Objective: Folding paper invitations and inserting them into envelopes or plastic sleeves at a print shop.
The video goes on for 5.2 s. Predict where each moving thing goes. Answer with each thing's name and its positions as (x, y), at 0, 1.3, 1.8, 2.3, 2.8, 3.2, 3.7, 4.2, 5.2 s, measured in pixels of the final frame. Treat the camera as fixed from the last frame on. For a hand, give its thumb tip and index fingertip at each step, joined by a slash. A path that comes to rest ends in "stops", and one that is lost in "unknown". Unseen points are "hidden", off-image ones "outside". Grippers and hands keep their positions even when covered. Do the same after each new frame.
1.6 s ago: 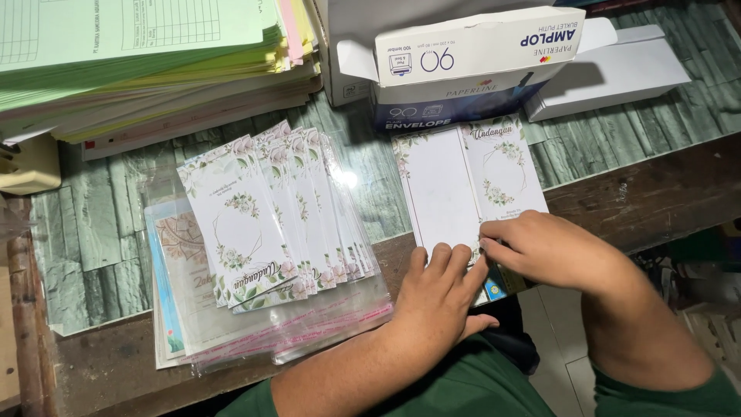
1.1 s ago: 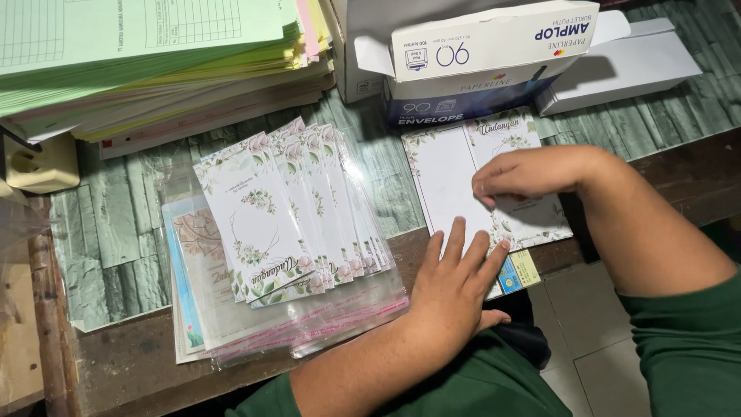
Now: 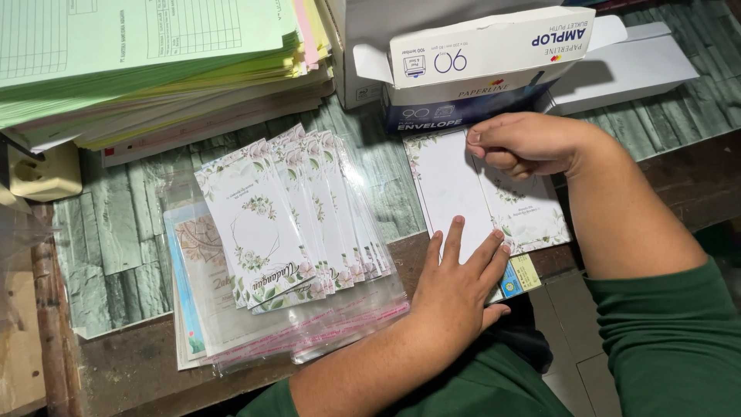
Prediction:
left hand: (509, 311)/(507, 245) (509, 315)/(506, 243) (509, 314)/(506, 243) (511, 311)/(506, 241) (519, 306)/(505, 245) (515, 287)/(490, 236) (517, 284)/(490, 234) stops
right hand: (473, 140)/(481, 157) (469, 147)/(492, 159) (469, 149)/(485, 168) (529, 175)/(552, 138) (554, 166)/(556, 139) (538, 186)/(532, 161) (533, 179)/(540, 151) (530, 179)/(536, 152) (548, 164)/(548, 141)

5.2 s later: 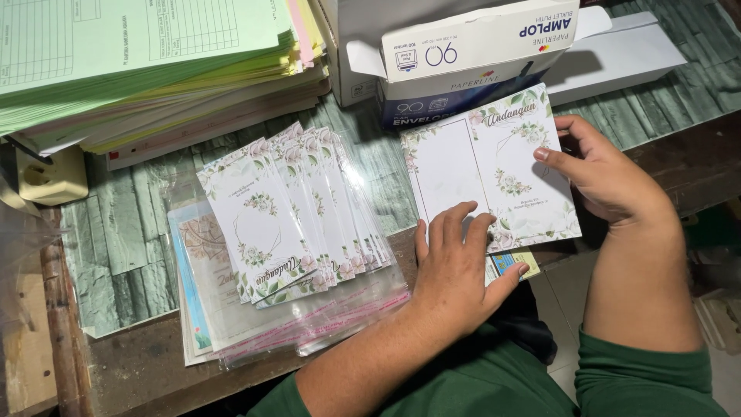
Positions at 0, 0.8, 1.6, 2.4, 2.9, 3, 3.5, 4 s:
stack of unfolded floral invitations: (489, 176) (488, 173) (481, 186) (486, 194) (490, 203) (491, 204) (493, 202) (523, 200)
left hand: (520, 266)/(488, 221) (521, 267)/(488, 221) (501, 263)/(480, 216) (496, 272)/(483, 222) (492, 277)/(479, 221) (492, 278)/(478, 221) (490, 280)/(479, 221) (518, 267)/(468, 193)
right hand: (540, 152)/(540, 130) (530, 162)/(540, 123) (527, 167)/(545, 128) (465, 170)/(470, 127) (460, 171)/(477, 133) (456, 172)/(476, 131) (453, 172)/(482, 133) (526, 170)/(522, 140)

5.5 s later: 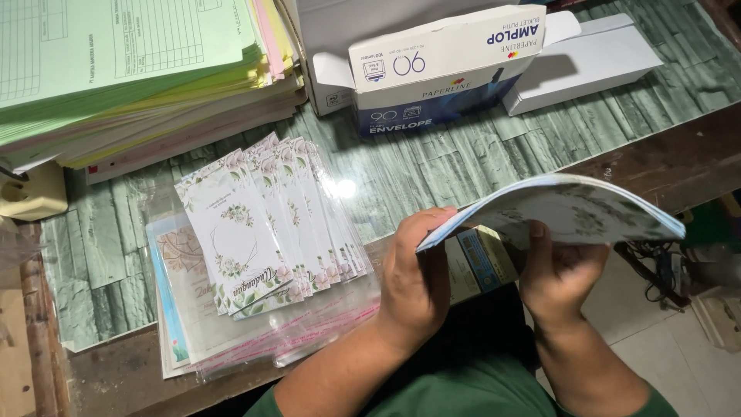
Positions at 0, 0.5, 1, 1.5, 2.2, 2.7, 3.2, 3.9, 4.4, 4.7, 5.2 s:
stack of unfolded floral invitations: (546, 211) (555, 216) (554, 200) (554, 194) (466, 201) (457, 187) (450, 190) stops
single floral invitation card: (233, 231) (233, 231) (233, 231) (233, 231) (233, 231) (233, 231) (233, 231) (233, 231) (265, 245) (280, 250) (331, 166)
clear plastic sleeve: (236, 240) (236, 240) (236, 240) (236, 240) (236, 240) (236, 240) (236, 240) (236, 240) (268, 257) (282, 267) (261, 221)
left hand: (439, 246)/(444, 212) (452, 250)/(450, 208) (453, 249)/(445, 204) (449, 253)/(438, 204) (449, 243)/(399, 181) (453, 250)/(471, 227) (454, 261)/(469, 230) (325, 338)/(318, 299) (261, 317)/(268, 304) (241, 321)/(255, 308) (172, 305)/(174, 283)
right hand: (526, 221)/(550, 197) (528, 228)/(567, 199) (523, 226)/(551, 206) (523, 224)/(549, 199) (520, 224)/(501, 180) (510, 203)/(487, 176) (516, 198)/(516, 162) (425, 245)/(412, 236) (305, 236)/(275, 235) (311, 244)/(282, 236) (329, 161)/(332, 164)

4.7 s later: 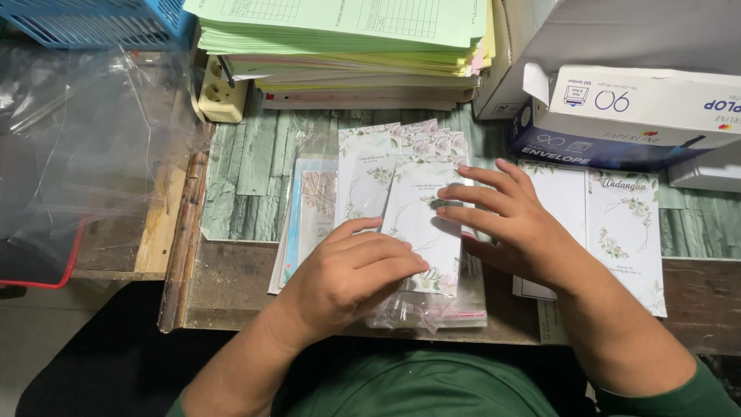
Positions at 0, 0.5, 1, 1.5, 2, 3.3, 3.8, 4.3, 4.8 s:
single floral invitation card: (421, 226) (499, 168) (493, 174) (478, 186) (460, 191) (436, 188) (445, 168) (484, 117) (488, 115)
clear plastic sleeve: (419, 241) (428, 193) (435, 195) (431, 196) (420, 195) (395, 177) (396, 113) (147, 49) (83, 117)
left hand: (408, 273)/(423, 266) (377, 235)/(373, 217) (419, 212)/(421, 186) (409, 217)/(411, 198) (373, 213)/(403, 195) (347, 153)/(346, 144) (399, 191)/(323, 94) (201, 107)/(194, 108) (100, 126)/(78, 152)
right hand: (459, 231)/(443, 214) (531, 164)/(530, 167) (525, 160)/(518, 175) (506, 176)/(500, 176) (501, 182)/(498, 176) (551, 203)/(484, 193) (533, 193)/(534, 176) (550, 169)/(557, 155) (546, 163)/(551, 150)

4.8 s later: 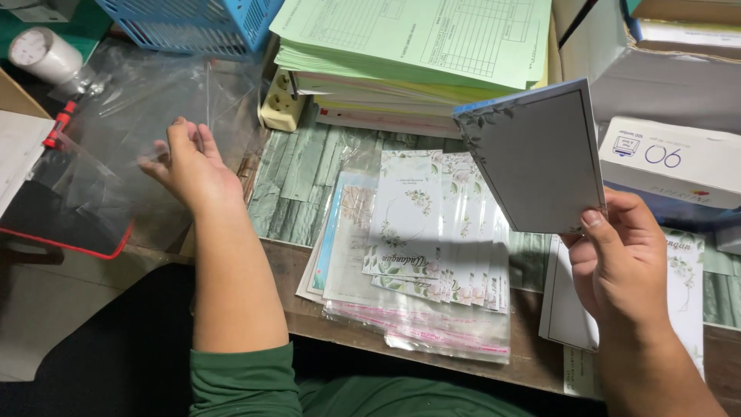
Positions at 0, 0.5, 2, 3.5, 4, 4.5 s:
single floral invitation card: (533, 160) (497, 179) (482, 185) (521, 168) outside (618, 308)
clear plastic sleeve: (162, 116) (184, 122) (184, 122) (184, 122) hidden hidden
left hand: (177, 126)/(151, 145) (293, 129)/(265, 104) (432, 197)/(398, 130) (419, 219)/(431, 210) (434, 236)/(435, 181) (436, 234)/(448, 184)
right hand: (589, 215)/(596, 203) (567, 223)/(580, 192) (580, 271)/(529, 216) (610, 230)/(621, 198) outside (635, 249)/(634, 236)

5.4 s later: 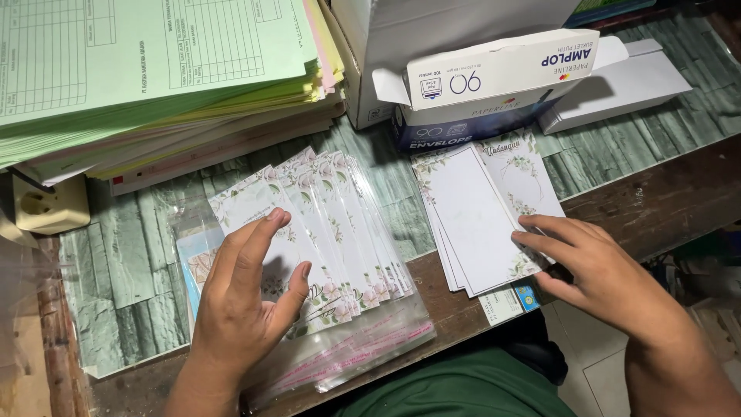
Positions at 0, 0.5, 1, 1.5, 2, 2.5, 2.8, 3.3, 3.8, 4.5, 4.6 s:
left hand: (306, 269)/(276, 218) (243, 285)/(236, 272) (534, 374)/(499, 382) (534, 288)/(503, 225) (515, 279)/(518, 237) (513, 281)/(520, 233) (514, 279)/(512, 239) (534, 315)/(510, 253) (524, 332)/(513, 260) (502, 341)/(508, 266) (502, 342)/(510, 266)
right hand: (538, 279)/(513, 238) (514, 277)/(504, 240) (515, 277)/(506, 237) (536, 232)/(542, 184) (538, 193)/(535, 158) (523, 169)/(505, 135) (508, 208)/(489, 171) (504, 225)/(479, 186) (506, 211)/(481, 180) (493, 232)/(514, 244) (496, 229)/(514, 240)

